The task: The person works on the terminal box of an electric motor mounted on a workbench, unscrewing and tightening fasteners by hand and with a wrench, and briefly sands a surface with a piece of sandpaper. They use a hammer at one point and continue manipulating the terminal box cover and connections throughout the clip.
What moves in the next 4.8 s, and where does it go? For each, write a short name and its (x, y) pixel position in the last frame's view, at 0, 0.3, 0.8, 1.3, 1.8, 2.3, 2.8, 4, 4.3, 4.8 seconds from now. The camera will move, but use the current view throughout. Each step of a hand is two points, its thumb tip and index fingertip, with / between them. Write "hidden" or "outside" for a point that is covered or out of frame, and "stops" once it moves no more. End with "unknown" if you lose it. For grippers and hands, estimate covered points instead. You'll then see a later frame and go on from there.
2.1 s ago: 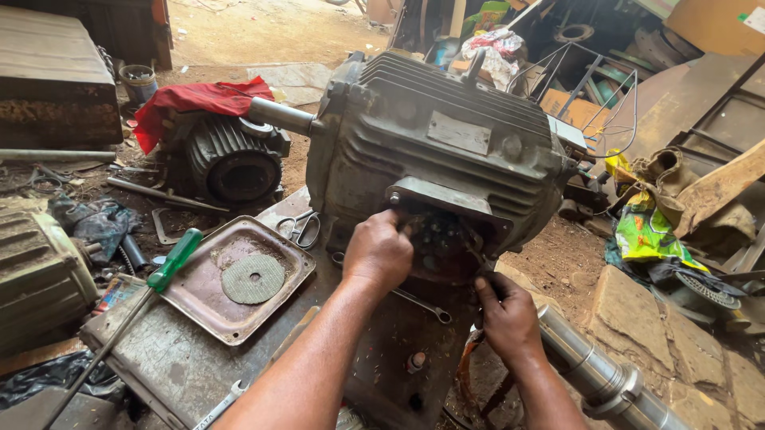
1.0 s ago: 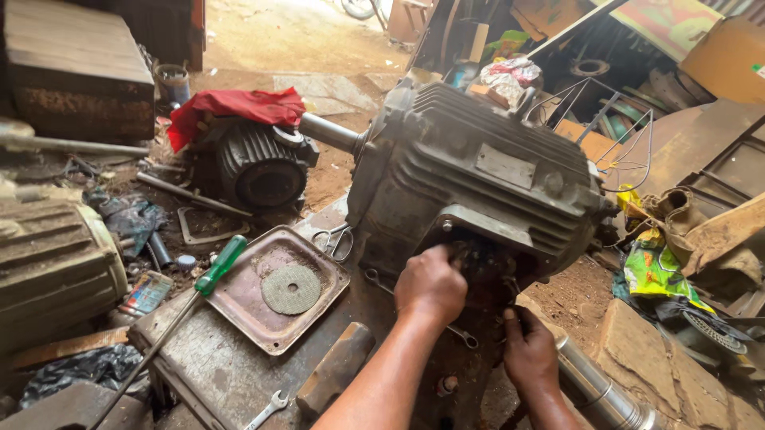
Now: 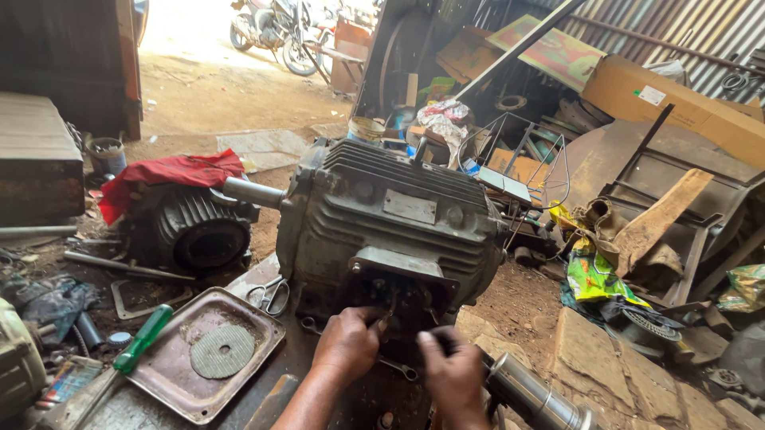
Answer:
motor lead wire with metal lug: (390, 315) (389, 313) (382, 308) (391, 304) (389, 307) (385, 303) hidden (409, 309) (409, 309) (402, 307)
left hand: (387, 321)/(383, 315) (387, 314)/(385, 309) (381, 311)/(380, 305) (387, 310)/(392, 320) (381, 314)/(383, 315) (381, 308)/(379, 304) (383, 304)/(379, 303) (409, 310)/(407, 315) stops
right hand: (429, 337)/(429, 341) (400, 307)/(379, 306) (388, 283)/(373, 279) (400, 301)/(387, 311) (397, 301)/(382, 306) (396, 284)/(384, 279) (406, 274)/(394, 270) (417, 298)/(416, 292) (419, 304)/(419, 291) (415, 296)/(416, 291)

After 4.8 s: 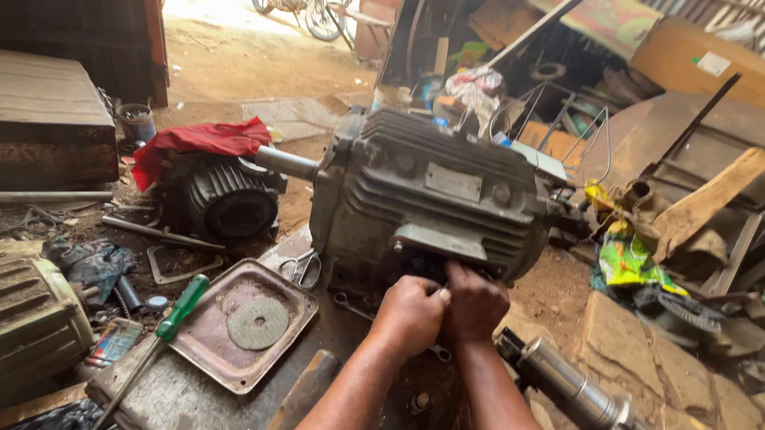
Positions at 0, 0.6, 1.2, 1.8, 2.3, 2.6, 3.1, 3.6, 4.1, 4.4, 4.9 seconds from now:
motor lead wire with metal lug: (441, 288) hidden hidden (400, 278) (413, 290) (405, 285) (397, 284) (406, 272) hidden hidden hidden
left hand: (452, 292)/(446, 298) (388, 300)/(386, 301) (420, 268)/(406, 271) (401, 282)/(400, 280) (412, 300)/(405, 295) (403, 295)/(413, 291) (388, 304)/(397, 300) (411, 274)/(394, 272) (404, 268)/(391, 271) (408, 288)/(400, 272) (406, 291)/(390, 267)
right hand: (453, 276)/(454, 271) (454, 338)/(459, 328) (451, 335)/(451, 331) (453, 310)/(461, 291) (457, 301)/(463, 289) (442, 297)/(442, 292) (440, 306)/(437, 303) (449, 344)/(447, 342) (456, 356)/(455, 349) (453, 357)/(452, 349) (456, 361)/(457, 354)

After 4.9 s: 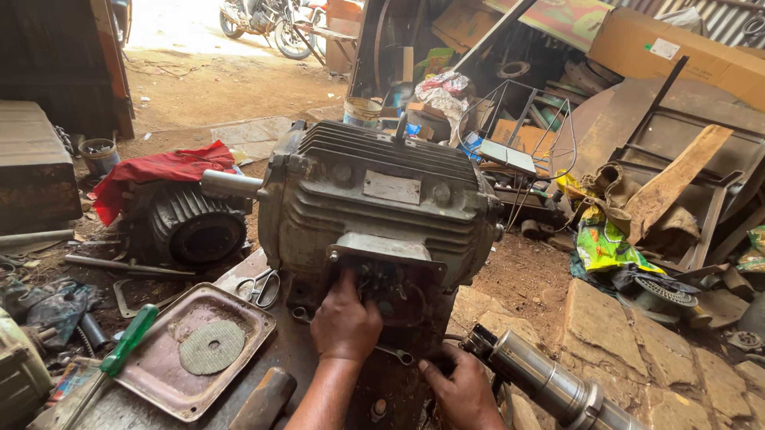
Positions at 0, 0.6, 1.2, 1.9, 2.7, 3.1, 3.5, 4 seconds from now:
left hand: (367, 299)/(350, 276) (368, 296)/(351, 270) (369, 297)/(355, 280) (371, 279)/(354, 273) (360, 279)/(355, 278) (370, 275)/(342, 281) (363, 274)/(345, 274) (363, 271)/(346, 268)
right hand: (424, 364)/(427, 356) (421, 366)/(428, 356) (423, 367)/(428, 362) (428, 369)/(435, 366) (425, 373)/(432, 368) (460, 381)/(462, 372) (483, 397)/(487, 389) outside

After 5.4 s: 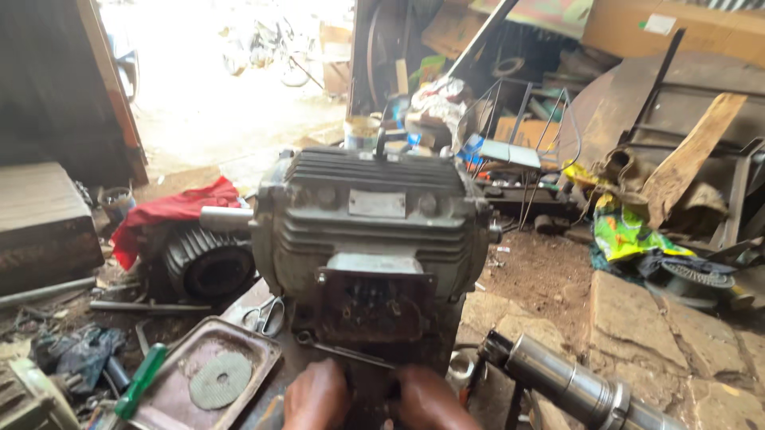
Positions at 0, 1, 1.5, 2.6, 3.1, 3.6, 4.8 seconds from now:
left hand: (347, 386)/(337, 377) (369, 317)/(369, 312) (370, 308)/(375, 302) (367, 304)/(365, 308) (369, 305)/(361, 298) (387, 297)/(369, 305) (358, 285)/(352, 295)
right hand: (392, 406)/(391, 390) (387, 311)/(382, 294) (390, 300)/(393, 292) (382, 299)/(387, 291) (386, 304)/(390, 288) (411, 322)/(413, 319) (372, 318)/(373, 314)

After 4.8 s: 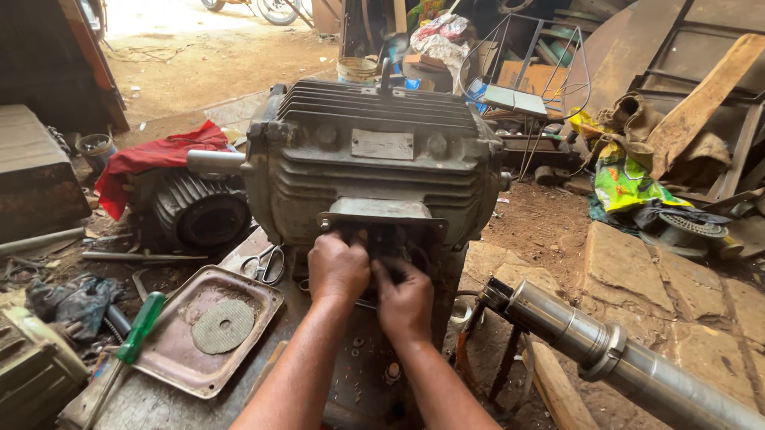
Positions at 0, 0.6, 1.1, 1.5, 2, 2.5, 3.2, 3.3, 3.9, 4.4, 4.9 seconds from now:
left hand: (361, 230)/(354, 241) (350, 242)/(338, 250) (353, 242)/(343, 240) (349, 232)/(339, 240) (352, 236)/(342, 240) (355, 239)/(335, 248) (355, 239)/(342, 245) (354, 241)/(342, 249) (325, 249)/(323, 256) (344, 244)/(340, 249) (367, 234)/(365, 238)
right hand: (375, 263)/(376, 259) (357, 248)/(357, 248) (363, 247)/(365, 244) (356, 244)/(355, 246) (361, 248)/(362, 244) (356, 246)/(366, 243) (352, 244)/(366, 240) (356, 243)/(371, 240) (358, 247)/(367, 238) (368, 243)/(381, 244) (397, 256)/(399, 256)

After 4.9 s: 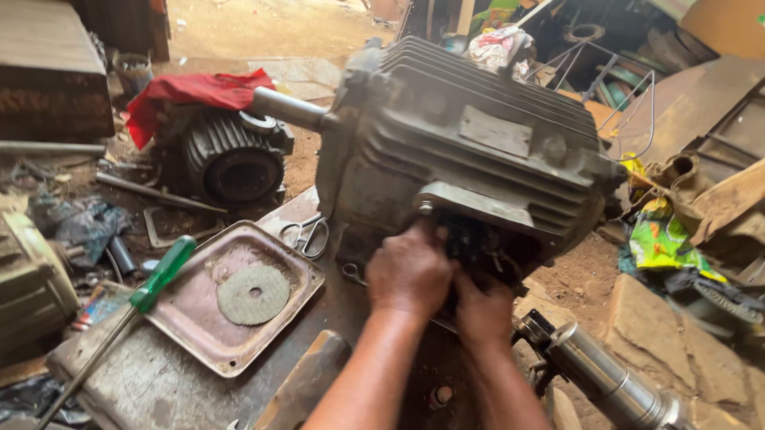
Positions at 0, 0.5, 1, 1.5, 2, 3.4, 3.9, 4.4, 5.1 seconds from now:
left hand: (442, 231)/(433, 234) (444, 235)/(452, 244) (441, 235)/(446, 247) (437, 245)/(437, 258) (432, 246)/(443, 236) (471, 259)/(450, 249) (489, 300)/(467, 280) (346, 282)/(324, 270) (254, 281)/(237, 265)
right hand: (457, 262)/(454, 263) (470, 295)/(486, 225) (471, 269)/(483, 217) (479, 278)/(486, 227) (459, 274)/(473, 229) (567, 328)/(567, 327) (591, 413)/(586, 406) outside outside

